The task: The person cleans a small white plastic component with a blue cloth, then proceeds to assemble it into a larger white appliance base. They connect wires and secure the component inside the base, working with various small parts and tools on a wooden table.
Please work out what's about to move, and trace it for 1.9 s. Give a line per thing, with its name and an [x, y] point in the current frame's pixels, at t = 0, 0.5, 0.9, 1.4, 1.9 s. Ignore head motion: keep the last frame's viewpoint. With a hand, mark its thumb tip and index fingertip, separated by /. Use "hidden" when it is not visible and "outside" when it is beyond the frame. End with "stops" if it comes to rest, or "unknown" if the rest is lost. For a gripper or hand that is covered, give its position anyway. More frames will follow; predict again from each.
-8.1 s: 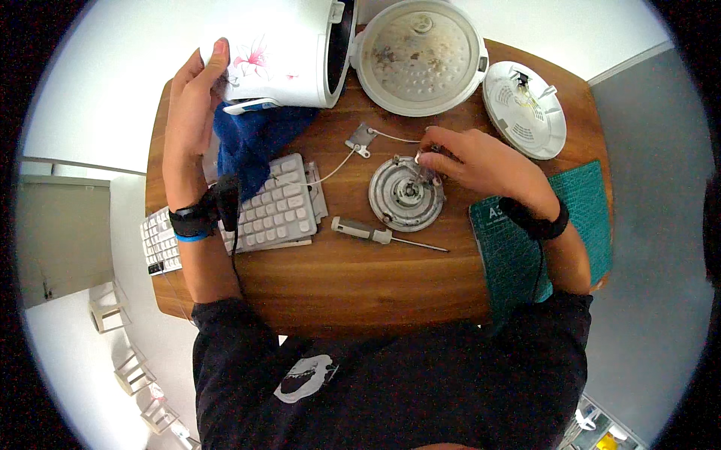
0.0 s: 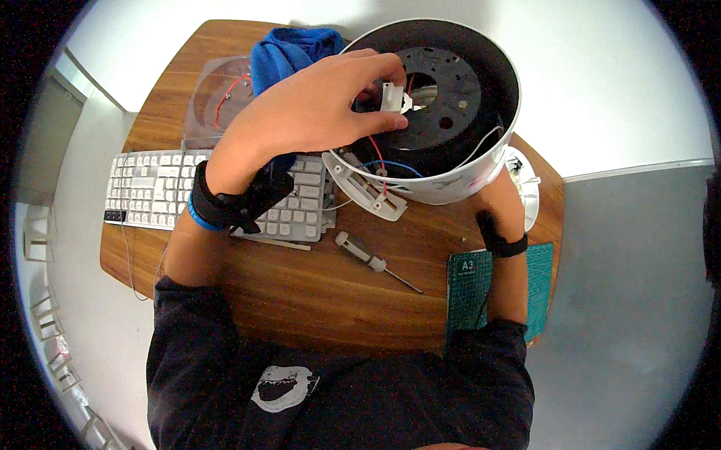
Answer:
left hand: [398, 123]/[401, 82] [396, 118]/[403, 77] [392, 109]/[398, 67] [393, 113]/[399, 69] [400, 117]/[402, 74]
right hand: [455, 168]/[462, 138] [433, 195]/[444, 156] [439, 160]/[451, 136] [446, 155]/[442, 142] [455, 153]/[448, 138]

